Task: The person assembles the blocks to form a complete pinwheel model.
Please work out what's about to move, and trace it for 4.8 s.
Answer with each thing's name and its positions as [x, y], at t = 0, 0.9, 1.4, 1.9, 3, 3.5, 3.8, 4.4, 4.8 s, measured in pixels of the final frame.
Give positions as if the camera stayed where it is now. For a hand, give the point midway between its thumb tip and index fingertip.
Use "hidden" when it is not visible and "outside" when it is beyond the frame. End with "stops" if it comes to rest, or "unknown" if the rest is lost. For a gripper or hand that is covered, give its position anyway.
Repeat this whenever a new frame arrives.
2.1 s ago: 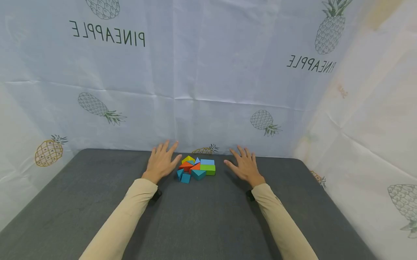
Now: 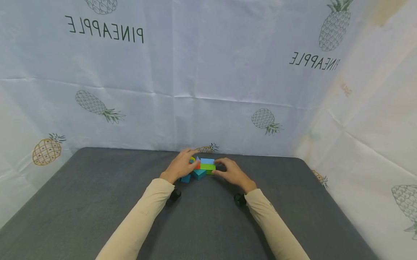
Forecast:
green rectangular block: [208, 168] [210, 168] [211, 170] [215, 172] [217, 172] [216, 173] [218, 173] [223, 175] [227, 176]
left hand: [199, 158] [205, 163] [204, 165] [204, 166] [205, 167] [209, 167] [209, 166] [208, 165] [207, 169]
right hand: [212, 168] [211, 170] [214, 171] [219, 173] [216, 174] [215, 174] [217, 175] [221, 177] [225, 178]

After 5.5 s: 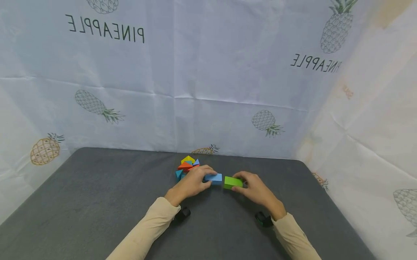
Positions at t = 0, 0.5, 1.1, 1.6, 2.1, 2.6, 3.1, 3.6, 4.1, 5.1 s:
green rectangular block: [233, 183] [236, 189] [241, 199] [244, 205] [244, 208] [244, 209] [245, 212] [245, 213] [244, 216] [241, 221]
light blue rectangular block: [214, 178] [219, 186] [224, 195] [226, 201] [226, 203] [226, 205] [227, 207] [226, 207] stops
left hand: [215, 180] [220, 188] [224, 197] [226, 203] [227, 205] [227, 208] [228, 210] [228, 210] [228, 205] [225, 204]
right hand: [232, 186] [235, 191] [239, 202] [241, 209] [240, 210] [241, 212] [242, 215] stops

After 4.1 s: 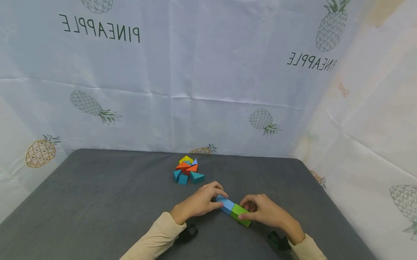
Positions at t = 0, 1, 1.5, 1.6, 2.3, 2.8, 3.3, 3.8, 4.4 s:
green rectangular block: [242, 215] [239, 220] [237, 221] [236, 222] [234, 223] [232, 224] [231, 225] stops
left hand: [226, 204] [224, 204] [224, 205] [225, 205] [227, 208] [228, 210] [229, 216] stops

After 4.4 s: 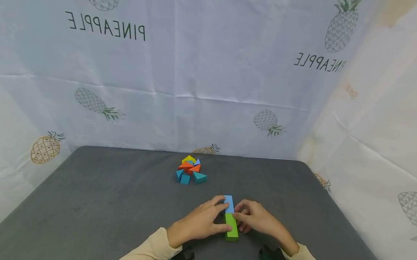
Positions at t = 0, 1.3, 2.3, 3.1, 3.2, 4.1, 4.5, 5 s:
right hand: [233, 217] [234, 200] [220, 180] [212, 172] [211, 172] [202, 168] [199, 167] [198, 168]

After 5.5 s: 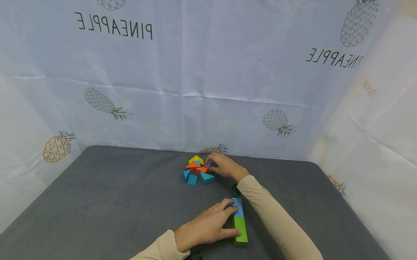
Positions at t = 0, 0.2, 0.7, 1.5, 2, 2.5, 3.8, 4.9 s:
small light blue triangular block: [209, 164] [211, 165] [213, 166] [221, 166] [229, 169] [232, 174] [236, 185] [238, 191]
right hand: [207, 169] [208, 169] [211, 167] [220, 167] [229, 170] [231, 176] [234, 187] [235, 188]

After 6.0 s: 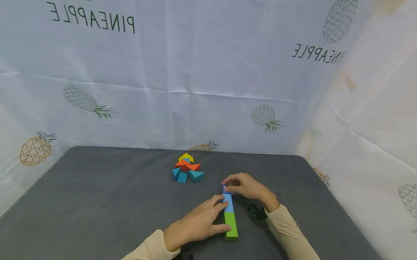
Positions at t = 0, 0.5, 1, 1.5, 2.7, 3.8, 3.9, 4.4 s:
right hand: [223, 189] [222, 191] [221, 190] [221, 191] [209, 179] [199, 177] stops

